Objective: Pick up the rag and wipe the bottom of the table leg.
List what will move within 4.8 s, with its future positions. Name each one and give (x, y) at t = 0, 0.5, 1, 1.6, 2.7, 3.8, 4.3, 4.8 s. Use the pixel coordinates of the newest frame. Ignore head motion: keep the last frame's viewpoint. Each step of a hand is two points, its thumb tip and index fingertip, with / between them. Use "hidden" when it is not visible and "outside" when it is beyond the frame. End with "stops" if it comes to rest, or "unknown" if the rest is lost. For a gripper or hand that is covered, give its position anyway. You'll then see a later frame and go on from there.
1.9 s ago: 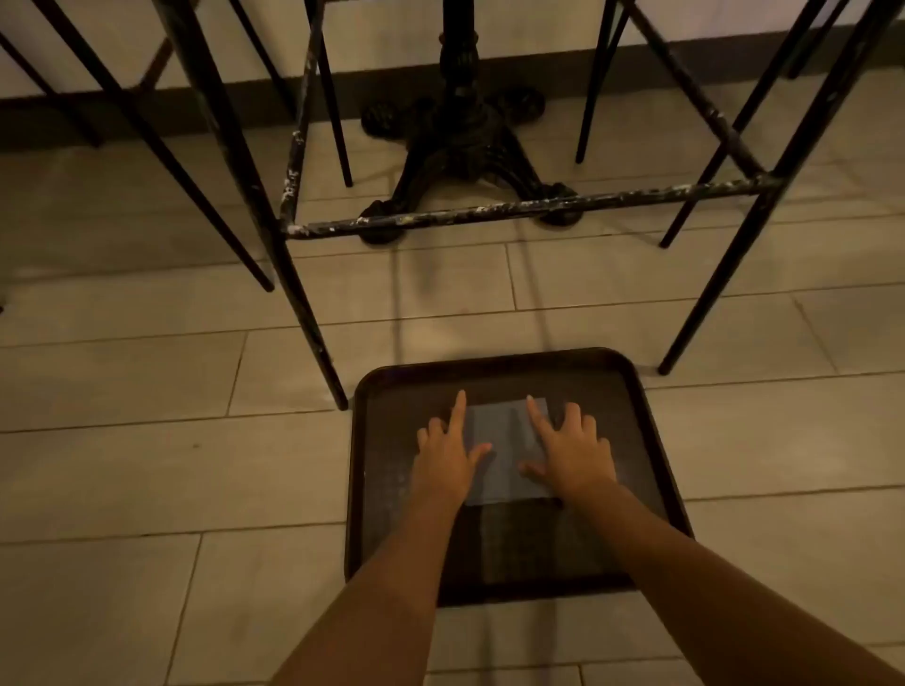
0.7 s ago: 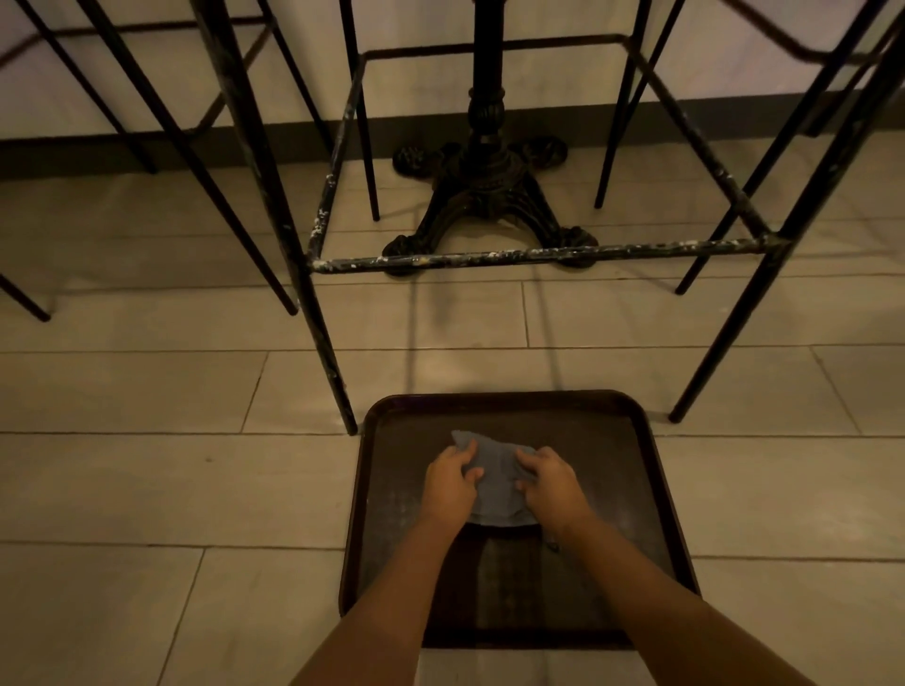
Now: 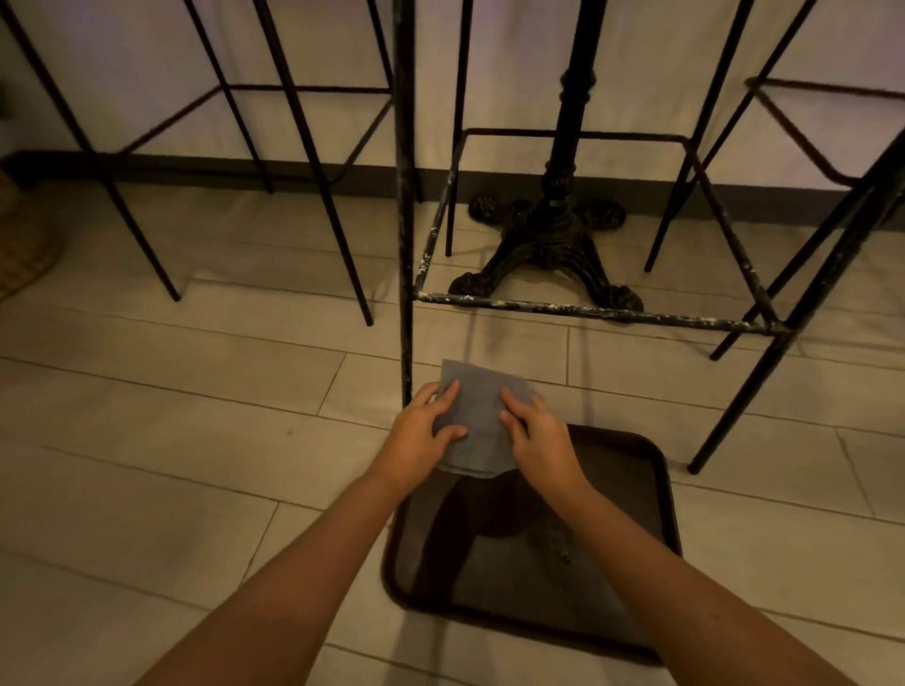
gray cloth rag: (481, 419) (314, 325) (321, 214) (378, 185) (431, 172) (432, 196) (442, 214) (435, 211)
left hand: (463, 423)/(455, 374) (304, 317)/(307, 282) (311, 203)/(319, 180) (379, 170)/(388, 158) (447, 177)/(450, 170) (454, 184)/(454, 168) (451, 186)/(451, 185) (452, 184)/(452, 196)
right hand: (502, 410)/(504, 383) (338, 342)/(333, 300) (345, 225)/(373, 190) (379, 210)/(414, 173) (414, 202)/(444, 165) (416, 216)/(445, 200) (345, 154)/(369, 127) (334, 120)/(366, 100)

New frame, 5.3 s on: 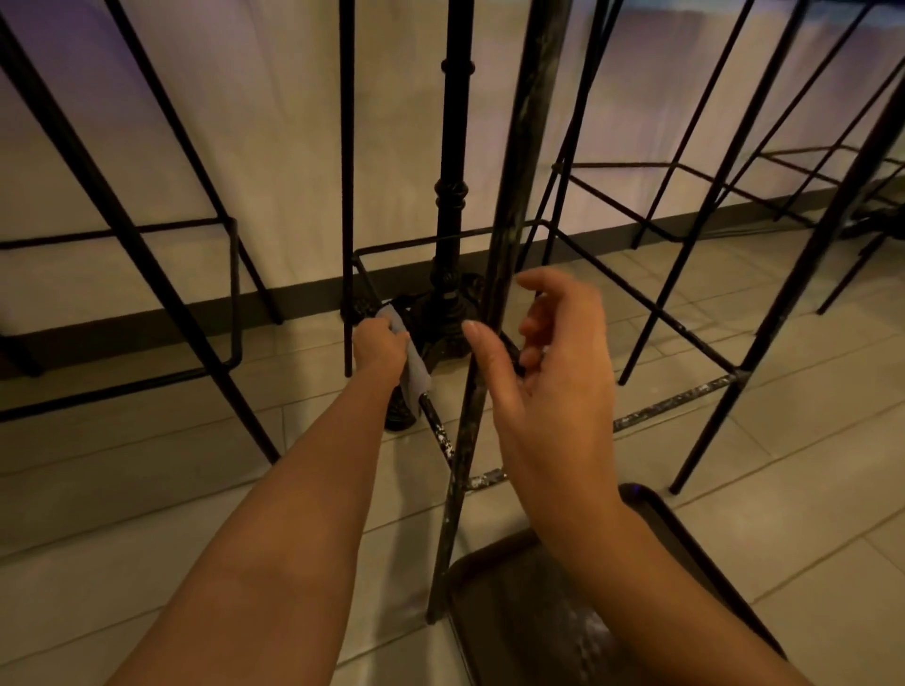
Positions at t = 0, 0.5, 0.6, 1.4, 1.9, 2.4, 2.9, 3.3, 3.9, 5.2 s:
gray cloth rag: (410, 362) (411, 355) (413, 358) (420, 377) (422, 377) (432, 403) (433, 404) (430, 398) (435, 413) (435, 428)
left hand: (396, 326)/(393, 327) (395, 326)/(392, 328) (394, 325)/(390, 327) (404, 340)/(409, 346) (407, 342)/(407, 348) (416, 363)/(416, 371) (416, 362)/(417, 369) (414, 357)/(418, 365) (420, 368)/(417, 371) (452, 418)/(454, 400)
right hand: (468, 324)/(512, 269) (462, 327)/(541, 240) (464, 327)/(541, 240) (465, 327)/(538, 242) (465, 327)/(539, 242) (467, 327)/(543, 240) (467, 327)/(537, 239) (465, 327)/(545, 244) (466, 327)/(544, 243) (462, 327)/(537, 239)

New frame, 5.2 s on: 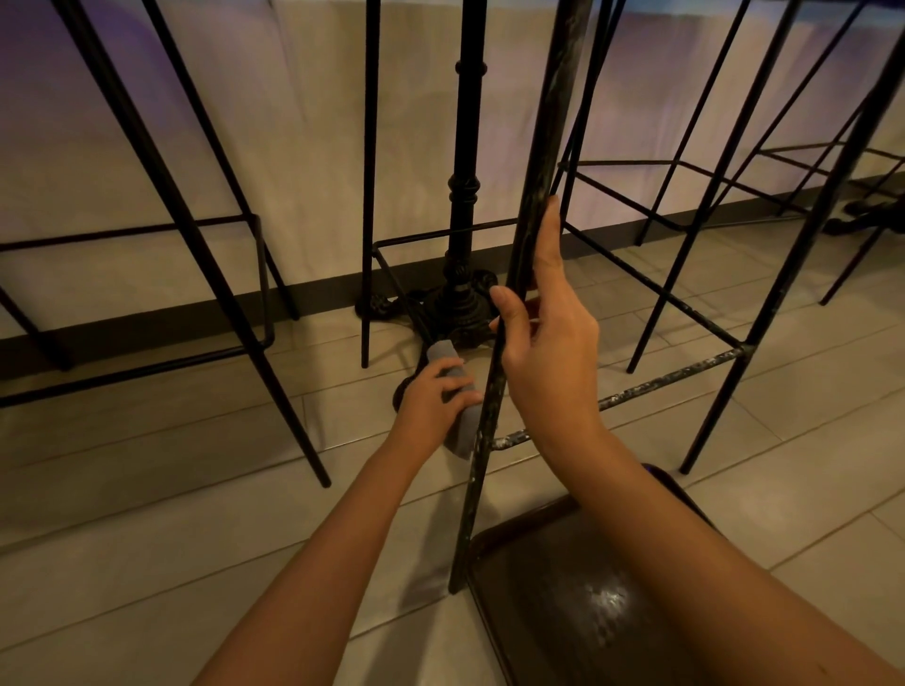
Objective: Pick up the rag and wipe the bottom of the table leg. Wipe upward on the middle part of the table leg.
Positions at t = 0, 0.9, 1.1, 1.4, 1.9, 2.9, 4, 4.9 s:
gray cloth rag: (458, 399) (465, 412) (463, 406) (460, 395) (461, 409) (461, 404) outside outside
left hand: (475, 389)/(475, 374) (478, 409)/(489, 403) (478, 399)/(485, 395) (472, 388)/(469, 375) (472, 395)/(474, 381) (469, 389)/(474, 385) outside outside
right hand: (494, 286)/(562, 200) (498, 284)/(570, 201) (496, 285)/(568, 198) (498, 286)/(571, 202) (500, 287)/(574, 198) (498, 286)/(577, 195) (669, 42)/outside outside

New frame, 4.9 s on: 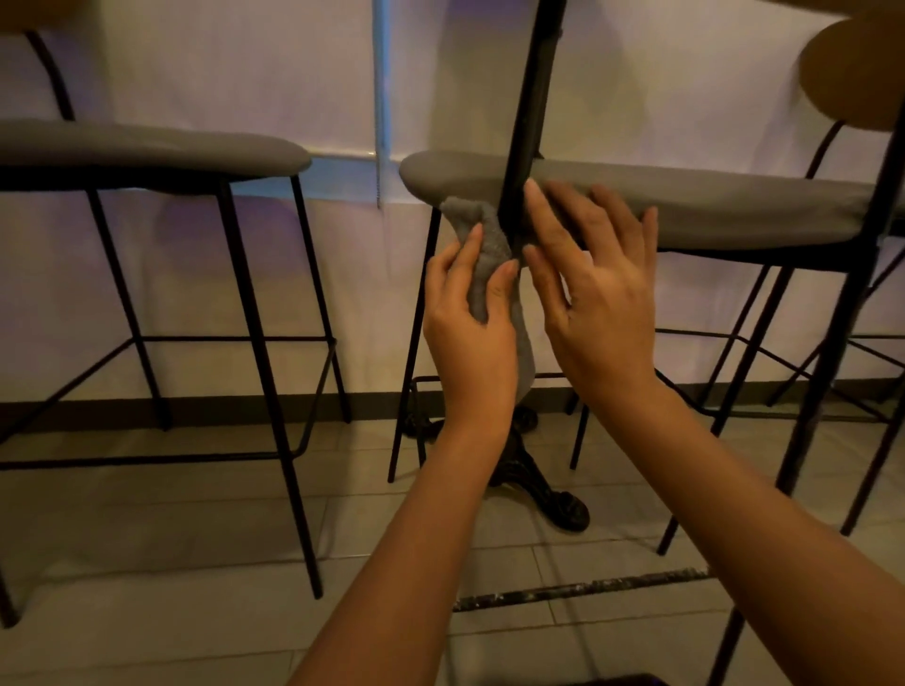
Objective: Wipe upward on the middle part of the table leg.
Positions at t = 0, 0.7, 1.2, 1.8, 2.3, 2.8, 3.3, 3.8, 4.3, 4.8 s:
gray cloth rag: (492, 283) (495, 282) (493, 314) (489, 328) (478, 382) (474, 422) (478, 407) (468, 425) (464, 472) (445, 459)
left hand: (505, 263)/(478, 224) (500, 261)/(479, 223) (497, 288)/(481, 260) (495, 303)/(480, 273) (487, 356)/(466, 310) (475, 390)/(463, 357) (481, 369)/(467, 332) (478, 379)/(469, 343) (468, 425)/(464, 390) (400, 387)/(458, 397)
right hand: (534, 240)/(540, 180) (522, 232)/(529, 174) (529, 236)/(530, 182) (532, 233)/(529, 183) (500, 271)/(520, 199) (498, 270)/(518, 198) (499, 271)/(518, 201) (497, 270)/(516, 200) (507, 314)/(540, 243) (438, 503)/(456, 431)

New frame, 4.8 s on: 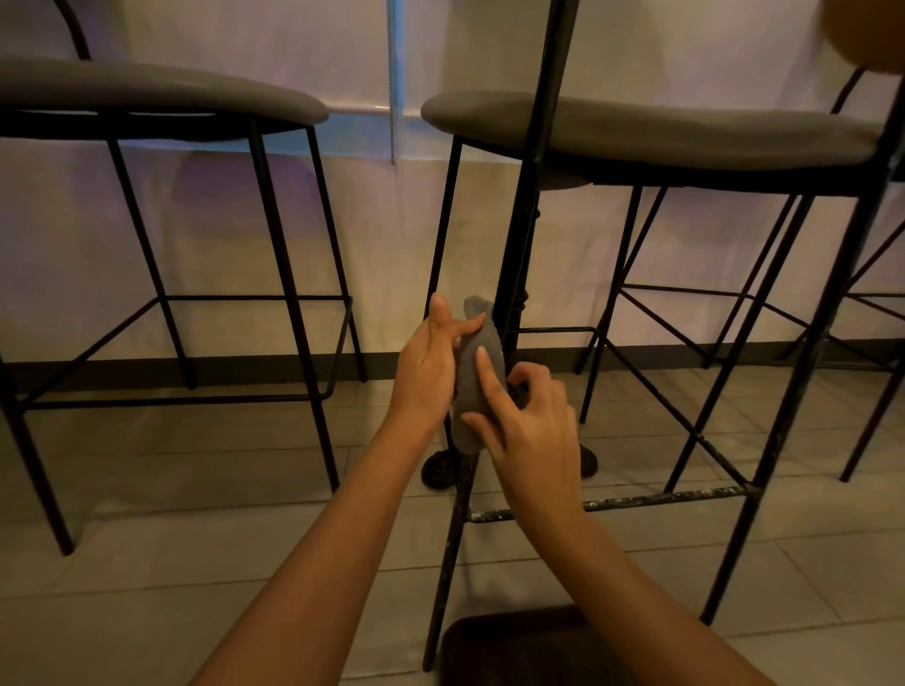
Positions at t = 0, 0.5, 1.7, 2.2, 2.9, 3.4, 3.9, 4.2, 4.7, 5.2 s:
gray cloth rag: (477, 371) (481, 364) (476, 379) (473, 411) (461, 455) (455, 460) (448, 477) (455, 473) (450, 506) (455, 502)
left hand: (438, 300)/(487, 317) (439, 299)/(487, 321) (511, 279)/(507, 206) (512, 284)/(507, 216) (510, 287)/(501, 225) (507, 292)/(496, 230) (509, 294)/(500, 232) (508, 308)/(498, 243) (485, 336)/(478, 285) (463, 528)/(443, 480)
right hand: (469, 413)/(487, 345) (494, 400)/(502, 347) (486, 402)/(486, 351) (502, 439)/(483, 382) (476, 489)/(463, 427) (456, 481)/(457, 424) (463, 507)/(453, 460) (474, 508)/(459, 451) (474, 534)/(453, 484) (461, 505)/(454, 474)

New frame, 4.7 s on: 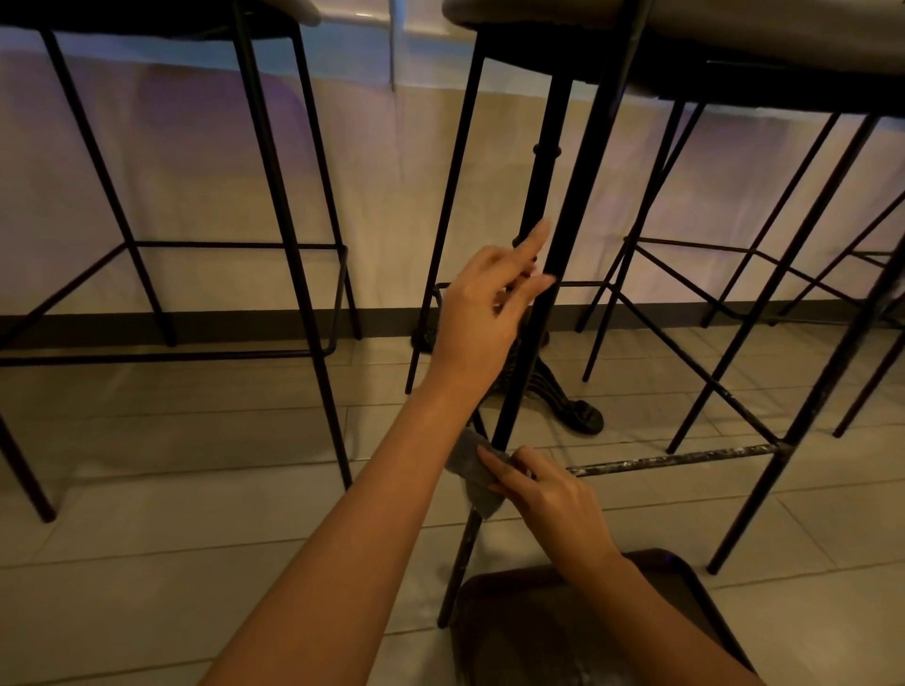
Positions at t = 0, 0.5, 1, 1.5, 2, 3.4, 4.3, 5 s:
gray cloth rag: (478, 470) (488, 466) (512, 483) (511, 488) (507, 496) (490, 535) (476, 567) (518, 506)
left hand: (538, 278)/(532, 215) (496, 492)/(474, 442) (506, 483)/(475, 440) (499, 496)/(470, 456) (493, 496)/(470, 457) (484, 540)/(466, 501) (470, 565)/(467, 535) (518, 504)/(494, 464)
right hand: (503, 497)/(483, 446) (498, 469)/(487, 436) (514, 403)/(550, 320) (506, 409)/(544, 325) (508, 408)/(544, 327) (509, 407)/(542, 334) (511, 410)/(545, 336) (530, 504)/(509, 463)

